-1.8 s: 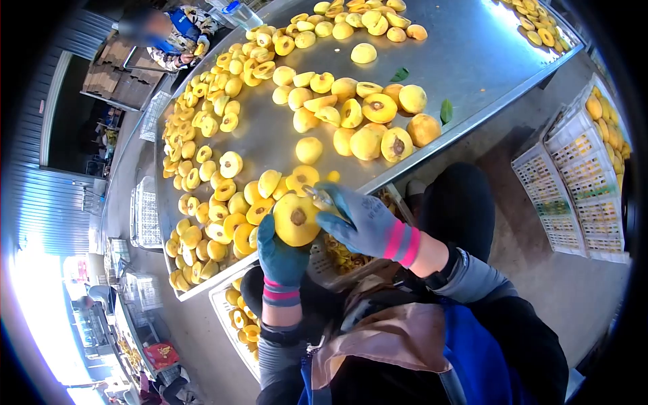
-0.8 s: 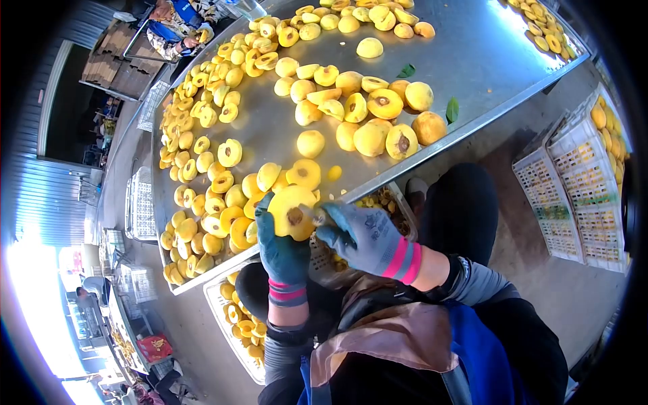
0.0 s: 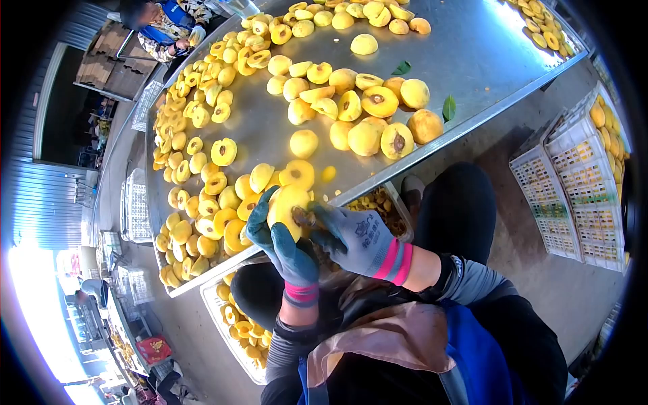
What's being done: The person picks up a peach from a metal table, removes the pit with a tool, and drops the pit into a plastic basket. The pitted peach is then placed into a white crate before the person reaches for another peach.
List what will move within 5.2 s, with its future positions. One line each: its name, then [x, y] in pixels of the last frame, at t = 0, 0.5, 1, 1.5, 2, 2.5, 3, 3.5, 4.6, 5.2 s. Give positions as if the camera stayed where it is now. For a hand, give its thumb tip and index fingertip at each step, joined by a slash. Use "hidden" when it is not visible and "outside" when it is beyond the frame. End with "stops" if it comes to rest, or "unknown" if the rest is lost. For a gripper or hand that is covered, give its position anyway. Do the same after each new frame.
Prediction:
metal pitting tool: [312, 218] [319, 232] [318, 244] [322, 243] [327, 243] [332, 242] [303, 215] [311, 206] [312, 211] [310, 219]
yellow peach half: [290, 211] [307, 219] [305, 224] [320, 226] [225, 314] hidden hidden hidden hidden hidden
yellow peach half: [261, 177] [261, 177] [261, 177] [261, 177] [261, 177] [262, 174] [277, 213] [288, 210] [288, 215] [292, 215]
left hand: [276, 228]/[267, 204] [284, 211]/[293, 200] [299, 225]/[290, 209] [301, 227]/[308, 210] [208, 310]/[213, 303] [266, 185]/[260, 157] [261, 216]/[260, 184] [287, 230]/[263, 193] [267, 228]/[269, 199] [273, 226]/[271, 200]
right hand: [320, 238]/[313, 209] [323, 247]/[325, 231] [321, 255]/[317, 245] [330, 255]/[330, 240] [350, 261]/[351, 250] [337, 253]/[336, 233] [306, 233]/[307, 205] [313, 225]/[310, 198] [319, 235]/[318, 203] [319, 240]/[314, 208]

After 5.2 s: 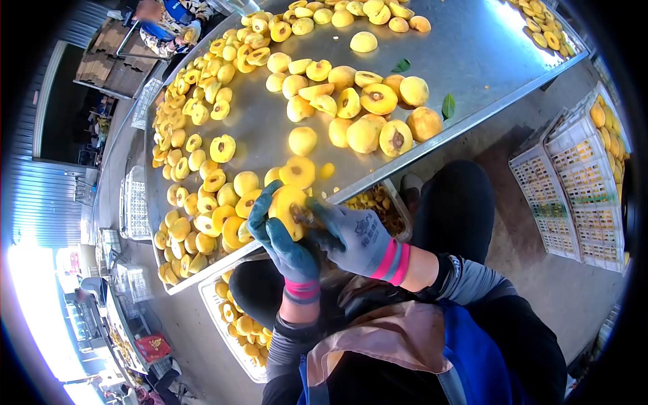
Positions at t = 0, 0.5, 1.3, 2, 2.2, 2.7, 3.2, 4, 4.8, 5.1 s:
metal pitting tool: [308, 216] [317, 227] [315, 244] [336, 248] [329, 231] [322, 195] [317, 195] [323, 211] [325, 226] [331, 222]
yellow peach half: [290, 211] [305, 217] [309, 231] hidden hidden hidden hidden hidden hidden hidden
yellow peach half: [302, 140] [302, 140] [302, 140] [302, 140] [302, 140] [280, 173] [300, 194] [305, 206] [312, 212] [260, 261]
left hand: [270, 222]/[269, 196] [277, 204]/[297, 196] [301, 232]/[300, 215] [220, 289]/[207, 281] [284, 176]/[270, 148] [257, 179]/[278, 148] [289, 208]/[280, 173] [288, 191]/[294, 173] [293, 209]/[299, 195] [269, 260]/[250, 242]
right hand: [317, 237]/[311, 204] [321, 242]/[319, 222] [321, 254]/[320, 239] [352, 256]/[345, 242] [339, 245]/[337, 226] [328, 218]/[329, 190] [323, 218]/[324, 186] [325, 232]/[324, 206] [329, 236]/[329, 222] [342, 248]/[340, 236]

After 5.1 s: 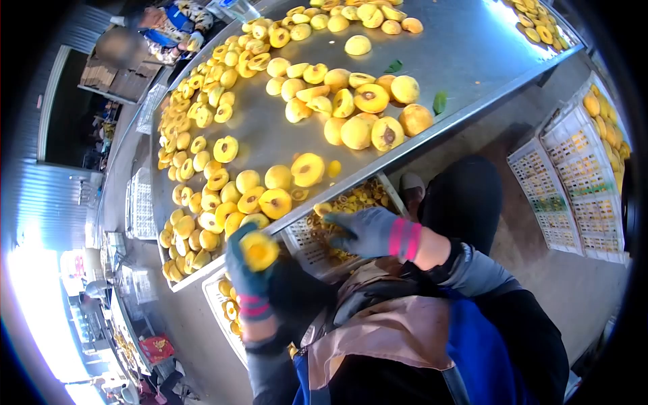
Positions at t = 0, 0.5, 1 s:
metal pitting tool: [325, 213] [326, 209] [334, 183]
yellow peach half: [334, 131] [334, 131] [308, 138]
left hand: [267, 249]/[249, 231] [283, 182]/[280, 155] [301, 136]/[306, 123]
right hand: [336, 237]/[334, 227] [338, 228]/[334, 205] [340, 206]/[340, 181]

